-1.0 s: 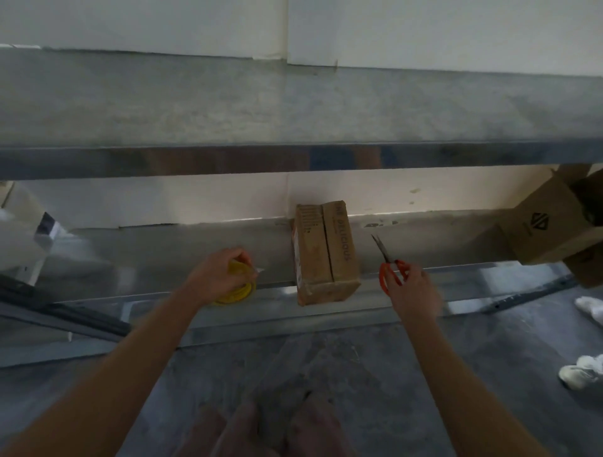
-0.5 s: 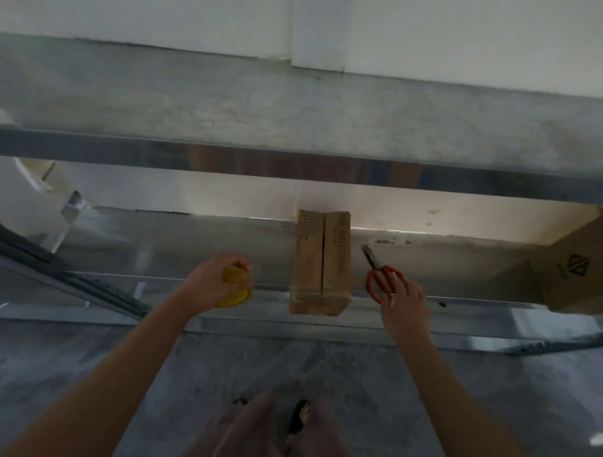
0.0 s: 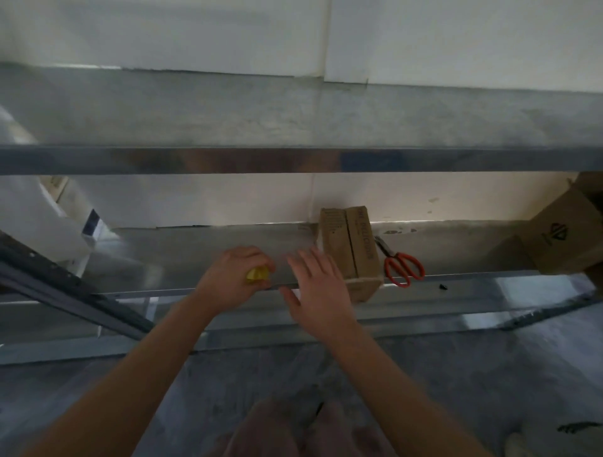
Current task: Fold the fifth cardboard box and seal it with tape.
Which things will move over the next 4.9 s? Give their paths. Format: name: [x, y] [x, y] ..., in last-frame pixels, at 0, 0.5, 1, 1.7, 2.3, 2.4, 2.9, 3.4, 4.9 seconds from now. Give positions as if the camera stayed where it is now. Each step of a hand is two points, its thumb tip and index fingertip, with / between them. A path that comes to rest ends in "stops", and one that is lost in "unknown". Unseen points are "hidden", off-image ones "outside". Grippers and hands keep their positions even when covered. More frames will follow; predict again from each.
yellow tape roll: [256, 275] [239, 282] [240, 267] [238, 266] [231, 267] stops
left hand: [273, 285]/[271, 272] [236, 287]/[241, 267] [246, 292]/[253, 268] [258, 278]/[251, 260] [352, 296]/[335, 268] [357, 294]/[336, 268] [350, 278]/[331, 252] [358, 274]/[335, 255] [342, 256]/[324, 216]
right hand: [284, 285]/[290, 254] [255, 282]/[260, 283] [275, 279]/[277, 282] [277, 293]/[285, 277] [379, 288]/[382, 257] [384, 293]/[383, 260] [376, 285]/[377, 255] [380, 286]/[371, 258] [371, 287]/[390, 267]

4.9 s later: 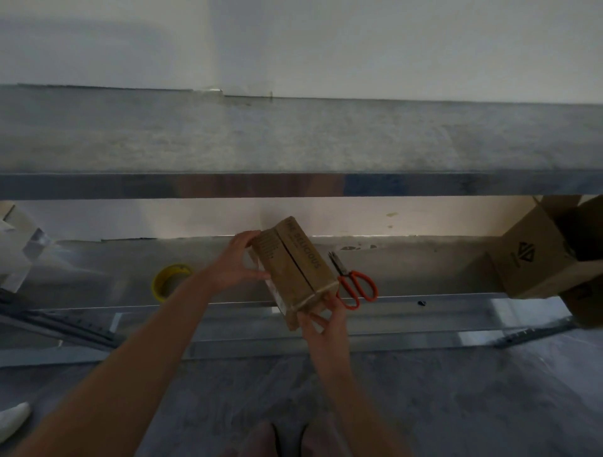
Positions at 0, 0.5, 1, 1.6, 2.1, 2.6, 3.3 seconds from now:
small brown cardboard box: [293, 270] [278, 281] [288, 279] [294, 270] [303, 269] [428, 276] [500, 267]
left hand: [271, 279]/[261, 234] [248, 264]/[239, 248] [247, 289]/[242, 272] [279, 324]/[268, 280] [234, 310]/[230, 275] [345, 308]/[338, 275] [526, 307]/[500, 277]
right hand: [296, 315]/[320, 292] [307, 291]/[322, 272] [313, 305]/[322, 280] [293, 324]/[317, 279] [307, 325]/[325, 280] [436, 335]/[460, 288] [528, 312]/[545, 280]

